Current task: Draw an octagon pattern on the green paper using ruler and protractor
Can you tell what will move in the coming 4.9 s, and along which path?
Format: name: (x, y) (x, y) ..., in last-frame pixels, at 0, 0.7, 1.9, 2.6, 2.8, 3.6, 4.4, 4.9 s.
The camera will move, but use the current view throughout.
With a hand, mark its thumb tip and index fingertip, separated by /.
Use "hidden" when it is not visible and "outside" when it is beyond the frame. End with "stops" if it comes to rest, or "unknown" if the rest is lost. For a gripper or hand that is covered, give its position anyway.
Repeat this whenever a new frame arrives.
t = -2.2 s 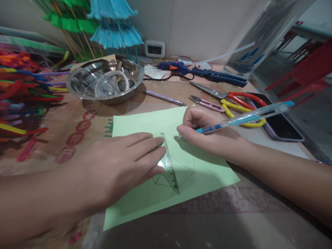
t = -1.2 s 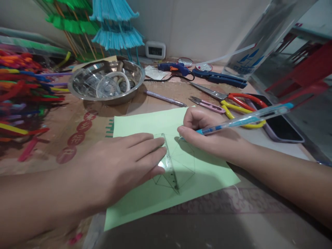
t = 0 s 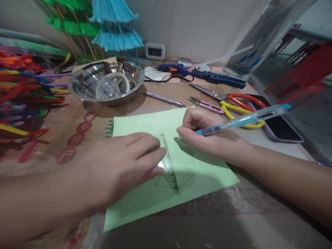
clear triangular ruler: (167, 163) (166, 163) (167, 164) (166, 163) (166, 164) (167, 167) (164, 162) (155, 152)
blue and clear pen: (235, 123) (236, 122) (235, 123) (238, 128) (244, 130) (241, 134) (246, 137) (204, 132)
right hand: (176, 131)/(189, 133) (176, 131)/(189, 133) (177, 131)/(190, 133) (175, 131)/(189, 135) (176, 131)/(191, 136) (176, 134)/(193, 137) (174, 130)/(184, 132) (187, 107)/(181, 110)

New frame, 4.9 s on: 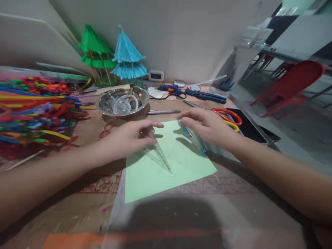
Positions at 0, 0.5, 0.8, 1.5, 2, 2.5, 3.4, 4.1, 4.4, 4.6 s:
clear triangular ruler: (157, 152) (171, 105) (169, 111) (169, 112) (163, 112) (167, 101) (162, 121) (167, 111) (164, 124) (164, 125)
blue and clear pen: (192, 137) (210, 157) stops
left hand: (157, 138)/(162, 128) (169, 105)/(173, 107) (165, 106)/(162, 112) (155, 112)/(155, 117) (146, 110)/(155, 115) (154, 100)/(151, 110) (150, 116)/(149, 115) (154, 108)/(152, 113) (147, 118)/(147, 119) (145, 118)/(145, 118)
right hand: (179, 119)/(176, 121) (176, 118)/(178, 128) (173, 124)/(171, 129) (181, 112)/(179, 117) (181, 116)/(177, 120) (186, 109)/(189, 125) (182, 118)/(177, 125) (183, 116)/(178, 122) (179, 121)/(177, 126) (179, 120)/(177, 126)

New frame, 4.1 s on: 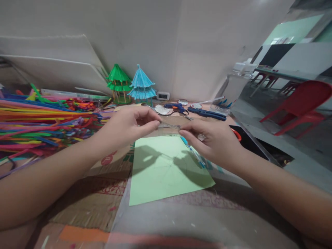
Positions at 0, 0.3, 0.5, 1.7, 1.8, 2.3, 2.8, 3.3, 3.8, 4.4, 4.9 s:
clear triangular ruler: (169, 127) (167, 136) (166, 137) (168, 130) (166, 130) (169, 126) (164, 163) (167, 165) (166, 169) stops
blue and clear pen: (193, 152) (193, 152) (193, 152) (193, 152) (193, 152) (193, 152) (195, 154) (201, 155) (195, 140) stops
left hand: (160, 124)/(158, 127) (154, 131)/(153, 132) (152, 131)/(152, 131) (158, 120)/(153, 125) (157, 115)/(152, 123) (161, 122)/(158, 120) (161, 144)/(165, 144) (161, 165)/(162, 164) (161, 164)/(161, 166) (163, 164)/(162, 164) (159, 165)/(163, 166)
right hand: (181, 130)/(179, 135) (178, 135)/(178, 139) (179, 134)/(178, 139) (179, 137)/(183, 146) (178, 137)/(183, 145) (179, 135)/(183, 145) (192, 140)/(183, 141) (191, 146)/(191, 152) (174, 134)/(172, 136) stops

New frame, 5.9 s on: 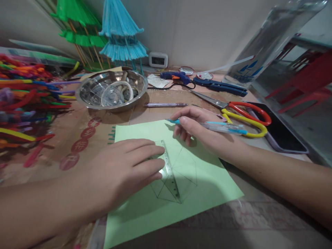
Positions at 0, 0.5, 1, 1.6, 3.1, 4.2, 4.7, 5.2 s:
left hand: (159, 169)/(162, 164) (158, 169)/(163, 165) (158, 169)/(163, 165) (159, 170)/(161, 165) (159, 168)/(153, 166) (156, 167)/(153, 166) (153, 169)/(156, 166) (152, 169)/(156, 164)

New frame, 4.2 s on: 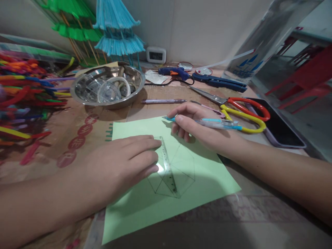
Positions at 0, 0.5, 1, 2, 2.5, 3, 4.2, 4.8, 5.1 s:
left hand: (154, 163)/(151, 162) (151, 165)/(154, 162) (150, 165)/(154, 161) (144, 164)/(156, 164) (144, 163)/(154, 164) (147, 164)/(154, 164) (136, 165)/(163, 161) stops

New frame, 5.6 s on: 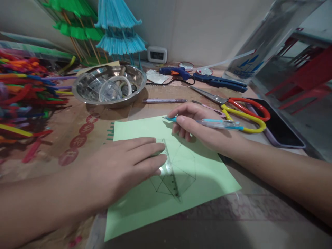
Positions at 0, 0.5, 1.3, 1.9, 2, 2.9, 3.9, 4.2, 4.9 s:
left hand: (137, 161)/(165, 160) (138, 164)/(166, 161) (139, 159)/(167, 160) (137, 161)/(166, 160) (137, 161)/(166, 160) (138, 162)/(168, 160) (139, 164)/(167, 161) (139, 163)/(167, 161) (144, 164)/(168, 161)

